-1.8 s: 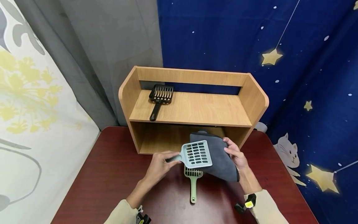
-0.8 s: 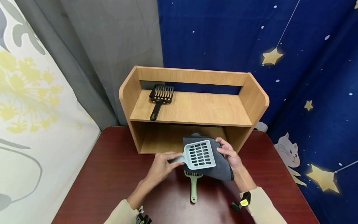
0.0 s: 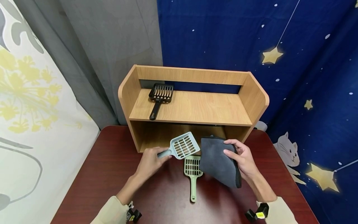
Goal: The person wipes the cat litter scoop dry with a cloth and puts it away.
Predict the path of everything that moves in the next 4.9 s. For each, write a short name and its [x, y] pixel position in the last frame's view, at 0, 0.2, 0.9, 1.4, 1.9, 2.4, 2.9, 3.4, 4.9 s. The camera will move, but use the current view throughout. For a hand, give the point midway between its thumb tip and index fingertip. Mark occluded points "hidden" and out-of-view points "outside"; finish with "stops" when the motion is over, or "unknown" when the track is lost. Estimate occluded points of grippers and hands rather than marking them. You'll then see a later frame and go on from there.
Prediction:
light blue litter scoop: [181, 147] [181, 146] [192, 143] [187, 145] [194, 143] [189, 148] [187, 154] [178, 153] [168, 137]
dark gray cloth with pink lining: [219, 162] [217, 161] [192, 167] [205, 160] [192, 170] [205, 163] [218, 157] [224, 158] [236, 163]
left hand: [167, 154] [167, 152] [179, 149] [174, 151] [180, 151] [176, 155] [173, 160] [165, 160] [162, 145]
right hand: [221, 148] [217, 149] [189, 158] [205, 147] [191, 159] [205, 150] [217, 144] [225, 143] [238, 151]

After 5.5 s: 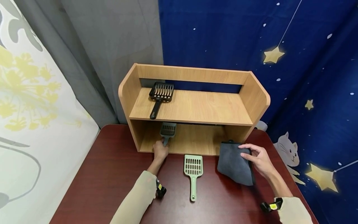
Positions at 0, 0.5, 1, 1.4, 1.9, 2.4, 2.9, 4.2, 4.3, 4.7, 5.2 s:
light green litter scoop: [194, 170] [194, 170] [194, 170] [194, 170] [194, 170] [194, 171] [194, 171] [192, 168] [193, 167] [195, 166] [186, 168]
dark gray cloth with pink lining: [235, 163] [234, 163] [233, 164] [234, 165] [233, 166] [233, 166] [232, 167] [228, 165] [224, 164] [211, 165] [205, 167]
left hand: [164, 143] [165, 140] [166, 140] [177, 152] [186, 167] [190, 170] [185, 171] [180, 171] [180, 170] [186, 169] [186, 171]
right hand: [238, 151] [236, 151] [235, 152] [236, 153] [237, 154] [235, 154] [235, 155] [227, 153] [223, 152] [200, 157] [189, 161]

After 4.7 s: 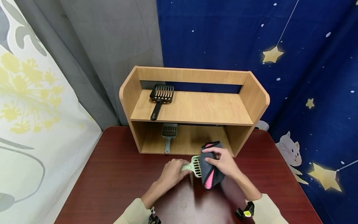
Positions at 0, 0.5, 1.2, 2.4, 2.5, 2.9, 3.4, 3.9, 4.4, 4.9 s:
light green litter scoop: [196, 166] [187, 168] [191, 166] [194, 163] [193, 163] [197, 170] [202, 171] [194, 172] [202, 174] [195, 170]
dark gray cloth with pink lining: [211, 166] [206, 167] [210, 165] [218, 160] [218, 159] [217, 158] [209, 156] [216, 160] [205, 156] [218, 162]
left hand: [188, 169] [187, 171] [188, 169] [181, 166] [180, 166] [183, 172] [189, 174] [182, 174] [188, 175] [181, 171]
right hand: [201, 157] [190, 161] [194, 161] [216, 147] [217, 147] [213, 148] [201, 152] [208, 154] [198, 152] [212, 153]

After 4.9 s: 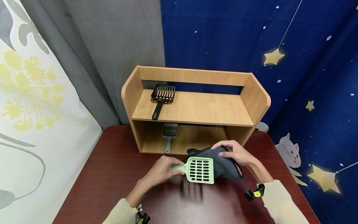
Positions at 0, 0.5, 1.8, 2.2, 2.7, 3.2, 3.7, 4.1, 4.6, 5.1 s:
light green litter scoop: [195, 170] [193, 162] [194, 159] [204, 160] [194, 159] [190, 156] [189, 150] [195, 148] stops
dark gray cloth with pink lining: [218, 162] [221, 160] [220, 158] [212, 146] [221, 158] [225, 158] [224, 162] [212, 165] [208, 167] [209, 164]
left hand: [181, 171] [179, 165] [180, 162] [190, 163] [181, 162] [177, 160] [177, 156] [184, 155] stops
right hand: [212, 153] [223, 146] [221, 144] [213, 146] [222, 146] [230, 145] [224, 149] [210, 155] [207, 153] [209, 151]

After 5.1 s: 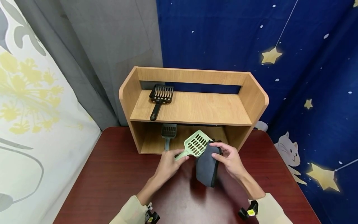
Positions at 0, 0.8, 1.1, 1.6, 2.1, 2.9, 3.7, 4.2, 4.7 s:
light green litter scoop: [194, 146] [193, 150] [192, 149] [187, 144] [186, 141] [185, 138] [185, 136] stops
dark gray cloth with pink lining: [208, 164] [215, 161] [219, 160] [224, 172] [225, 178] [235, 176] stops
left hand: [184, 154] [182, 157] [181, 156] [177, 152] [178, 149] [180, 145] [183, 145] [185, 145] [186, 144]
right hand: [208, 151] [215, 146] [222, 146] [225, 157] [226, 163] [238, 163] [241, 164] stops

